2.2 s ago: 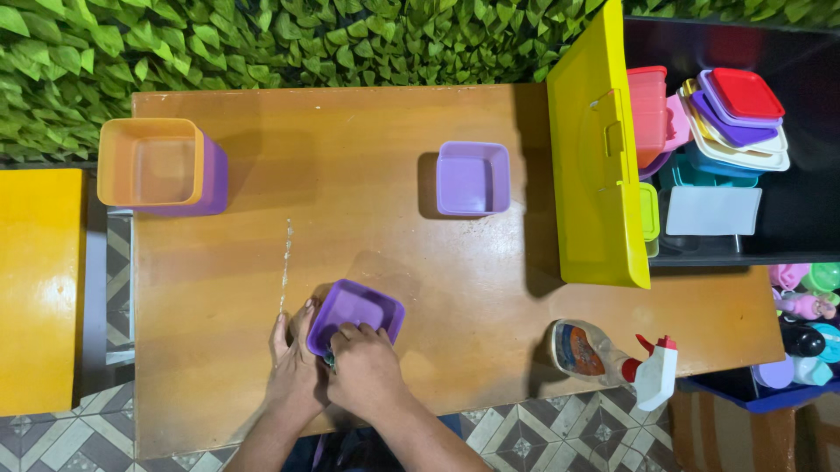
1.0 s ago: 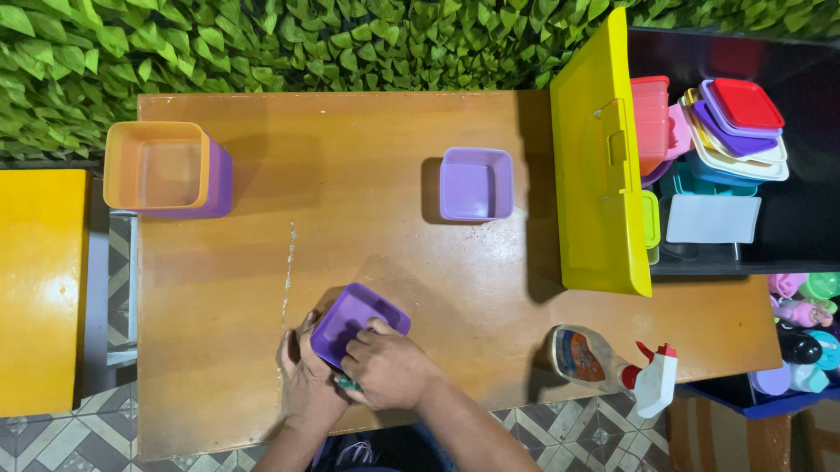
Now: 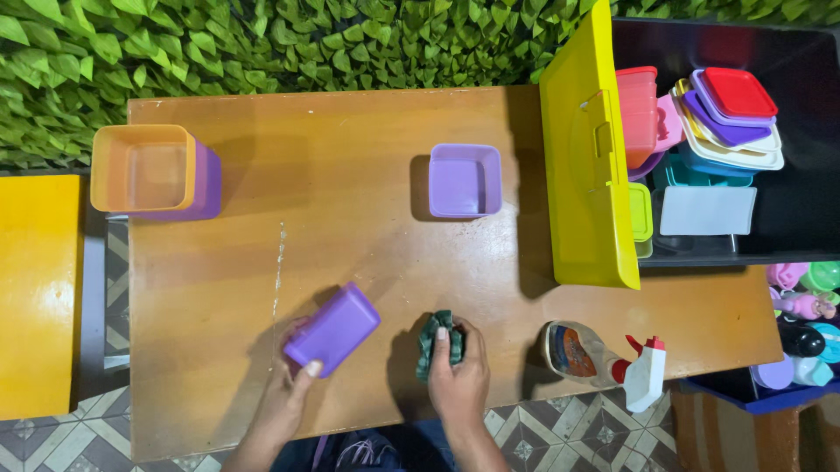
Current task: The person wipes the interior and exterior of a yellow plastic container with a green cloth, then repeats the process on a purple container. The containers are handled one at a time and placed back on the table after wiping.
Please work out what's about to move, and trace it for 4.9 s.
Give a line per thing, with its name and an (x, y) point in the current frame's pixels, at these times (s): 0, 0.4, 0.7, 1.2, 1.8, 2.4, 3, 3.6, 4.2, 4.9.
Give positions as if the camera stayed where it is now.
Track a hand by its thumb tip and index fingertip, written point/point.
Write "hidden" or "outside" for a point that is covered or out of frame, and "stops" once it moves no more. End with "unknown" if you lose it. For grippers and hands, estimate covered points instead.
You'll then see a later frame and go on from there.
dark purple square container: (332, 330) (340, 319) (344, 316) (346, 305) (331, 305) stops
green checked cloth: (438, 341) (423, 318) (419, 328) stops
spray bottle with white and red trigger: (597, 361) (597, 361) (597, 361) (597, 361) (597, 361) (597, 361) (607, 352) (540, 387) (366, 403) (365, 390)
left hand: (316, 361)/(304, 324) (291, 316)/(340, 323) (293, 303)/(334, 324) (329, 314)/(309, 325) (300, 349)/(303, 345) (419, 360)/(435, 363) (500, 363)/(493, 353) (430, 369)/(422, 355) (302, 372)/(278, 347) (310, 387)/(285, 343)
right hand: (444, 332)/(455, 320) (388, 346)/(409, 298) (362, 345)/(387, 307) (366, 325)/(382, 302) (406, 360)/(423, 331) (565, 412)/(594, 401) (578, 342)/(617, 307) (509, 374)/(517, 348) (343, 394)/(343, 371) (349, 385)/(345, 359)

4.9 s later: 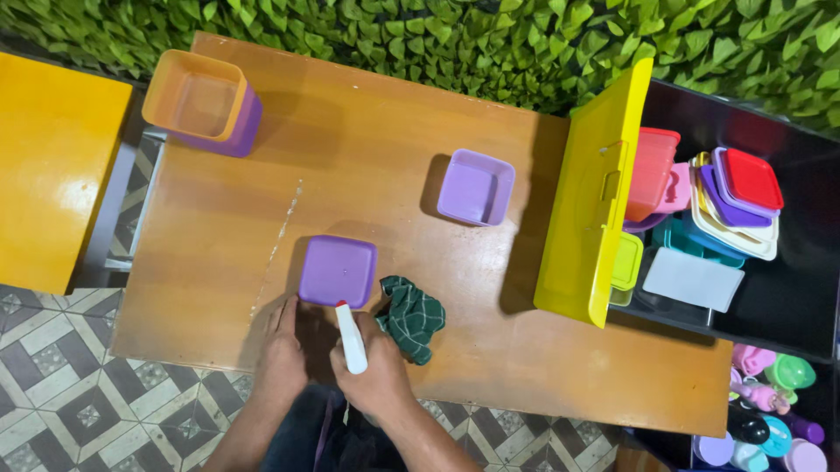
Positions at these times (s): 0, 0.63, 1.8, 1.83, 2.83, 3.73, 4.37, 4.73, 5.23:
dark purple square container: (337, 271) (337, 271) (337, 271) (337, 271) (337, 271) (354, 280) (360, 279) stops
green checked cloth: (411, 317) (411, 317) (411, 317) (411, 317) (399, 347) (351, 297) (308, 288) (324, 282) (320, 298)
spray bottle with white and red trigger: (354, 357) (453, 407) (558, 395) (557, 395) (538, 384) stops
left hand: (302, 341)/(292, 293) (318, 325)/(294, 295) (400, 370)/(382, 333) (400, 370)/(382, 333) (324, 325)/(284, 269) (341, 315)/(330, 240) (332, 303)/(336, 251) (332, 297)/(335, 247) (332, 292)/(336, 240)
right hand: (340, 348)/(343, 323) (442, 405)/(444, 366) (523, 414)/(579, 393) (525, 421)/(579, 402) (398, 379)/(409, 342) (358, 323)/(373, 279) (327, 304)/(330, 265) (335, 298)/(339, 262) (342, 316)/(340, 285)

